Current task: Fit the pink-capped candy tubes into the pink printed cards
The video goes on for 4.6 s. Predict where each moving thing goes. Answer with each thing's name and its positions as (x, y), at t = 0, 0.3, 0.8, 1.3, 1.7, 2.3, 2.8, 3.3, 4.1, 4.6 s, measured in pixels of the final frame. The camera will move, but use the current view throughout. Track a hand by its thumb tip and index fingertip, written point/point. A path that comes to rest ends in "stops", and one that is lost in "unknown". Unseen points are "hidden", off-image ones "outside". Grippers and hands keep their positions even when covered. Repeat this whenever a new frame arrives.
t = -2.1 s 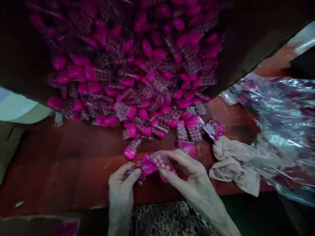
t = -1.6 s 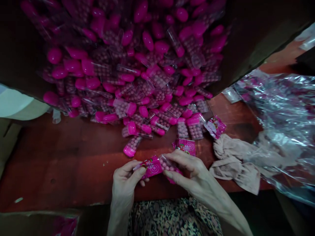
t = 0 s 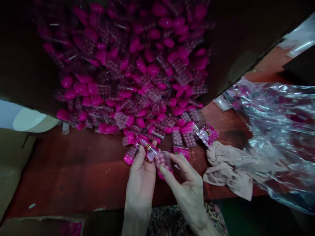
pink-capped clear candy tube: (164, 164) (168, 154) (167, 153) (166, 155) (164, 157) (161, 159) (159, 161) (156, 161) (158, 157) (157, 161)
pink printed card sleeve: (147, 147) (148, 142) (147, 139) (146, 141) (142, 143) (141, 142) (146, 140) (147, 141) (152, 142) (135, 138)
left hand: (142, 146)/(148, 142) (145, 140)/(149, 137) (146, 138)/(150, 138) (143, 138)/(144, 140) (141, 139)/(142, 141) (138, 141)/(141, 142) (143, 142)/(143, 144) (143, 142)/(144, 145) (155, 150)/(152, 145) (138, 142)/(136, 141)
right hand: (163, 166)/(164, 155) (169, 156)/(170, 146) (166, 154)/(166, 144) (166, 157)/(167, 146) (165, 158)/(165, 147) (161, 160)/(162, 149) (158, 161)/(158, 150) (156, 161)/(158, 149) (158, 165)/(162, 149) (162, 169)/(159, 160)

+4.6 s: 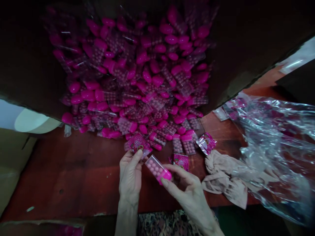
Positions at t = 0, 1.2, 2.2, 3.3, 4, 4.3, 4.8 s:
pink-capped clear candy tube: (158, 169) (142, 164) (151, 166) (150, 169) (154, 170) (156, 168) (156, 167)
pink printed card sleeve: (139, 146) (126, 152) (130, 151) (138, 151) (144, 155) (147, 153) (147, 153)
left hand: (142, 149)/(139, 149) (129, 154)/(128, 154) (132, 152)/(132, 153) (142, 158)/(141, 154) (150, 160)/(147, 157) (152, 159)/(152, 156) (152, 159)/(153, 156)
right hand: (163, 177)/(161, 168) (147, 158)/(146, 157) (146, 171)/(148, 165) (145, 175)/(143, 168) (153, 180)/(154, 160) (152, 175)/(152, 160) (153, 173)/(160, 151)

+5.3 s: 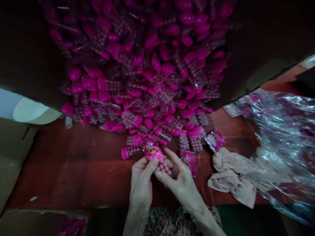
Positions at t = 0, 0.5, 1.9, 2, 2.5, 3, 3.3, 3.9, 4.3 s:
pink-capped clear candy tube: (161, 163) (161, 164) (156, 165) (154, 164) (155, 167) (152, 167) (154, 169) (154, 169) (154, 162)
pink printed card sleeve: (152, 149) (152, 150) (140, 148) (138, 149) (142, 149) (137, 152) (137, 154) (140, 154) (144, 147)
left hand: (158, 158)/(160, 156) (155, 160)/(158, 156) (149, 156)/(157, 158) (149, 158)/(155, 157) (150, 152)/(157, 163) (125, 145)/(157, 150) (133, 146)/(159, 158) (134, 151)/(164, 157) (150, 151)/(158, 152)
right hand: (157, 169)/(161, 147) (158, 170)/(157, 151) (159, 174)/(157, 168) (157, 173)/(155, 170) (156, 174)/(153, 169) (156, 174)/(153, 172) (160, 174)/(155, 173) (158, 175)/(155, 172) (156, 171)/(153, 169)

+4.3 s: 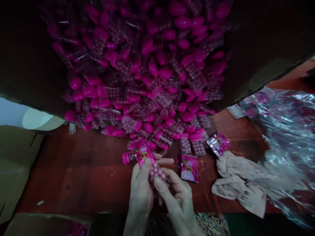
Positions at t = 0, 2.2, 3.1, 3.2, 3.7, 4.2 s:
pink printed card sleeve: (219, 143) (219, 143) (223, 141) (223, 143) (157, 174) (156, 176)
left hand: (149, 157)/(157, 158) (173, 173)/(171, 168) (186, 171)/(190, 170) (187, 171)/(190, 170) (136, 176)/(136, 171) (142, 176)/(142, 173)

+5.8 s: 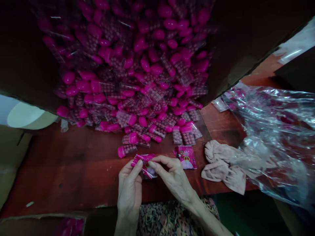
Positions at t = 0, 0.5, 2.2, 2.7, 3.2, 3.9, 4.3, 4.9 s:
pink printed card sleeve: (143, 161) (121, 162) (131, 158) (135, 158) (135, 155) (142, 152) (146, 151) (139, 150)
pink-capped clear candy tube: (130, 138) (128, 139) hidden (151, 168) (153, 166) (155, 168) (156, 166) (150, 166)
left hand: (143, 159)/(142, 158) (118, 158)/(117, 154) (128, 156)/(126, 152) (133, 154)/(132, 152) (144, 154)/(141, 154) (150, 156)/(155, 154) (151, 158)/(156, 156) (142, 156)/(149, 154)
right hand: (151, 160)/(146, 162) (131, 141)/(131, 136) unknown

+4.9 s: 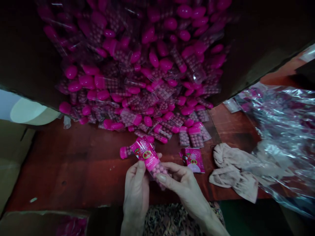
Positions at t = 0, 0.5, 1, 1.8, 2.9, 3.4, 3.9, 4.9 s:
pink printed card sleeve: (145, 152) (142, 155) (147, 156) (147, 155) (154, 166) hidden hidden hidden
left hand: (148, 159)/(155, 156) (145, 165)/(151, 159) (155, 167)/(158, 162) (150, 162)/(156, 159) (152, 171)/(156, 167) unknown
right hand: (156, 175)/(153, 169) (155, 179)/(151, 176) (156, 178)/(153, 172) (156, 187)/(156, 174) (160, 179)/(165, 182) (237, 172)/(238, 157) (242, 180)/(236, 170) (177, 178)/(173, 172)

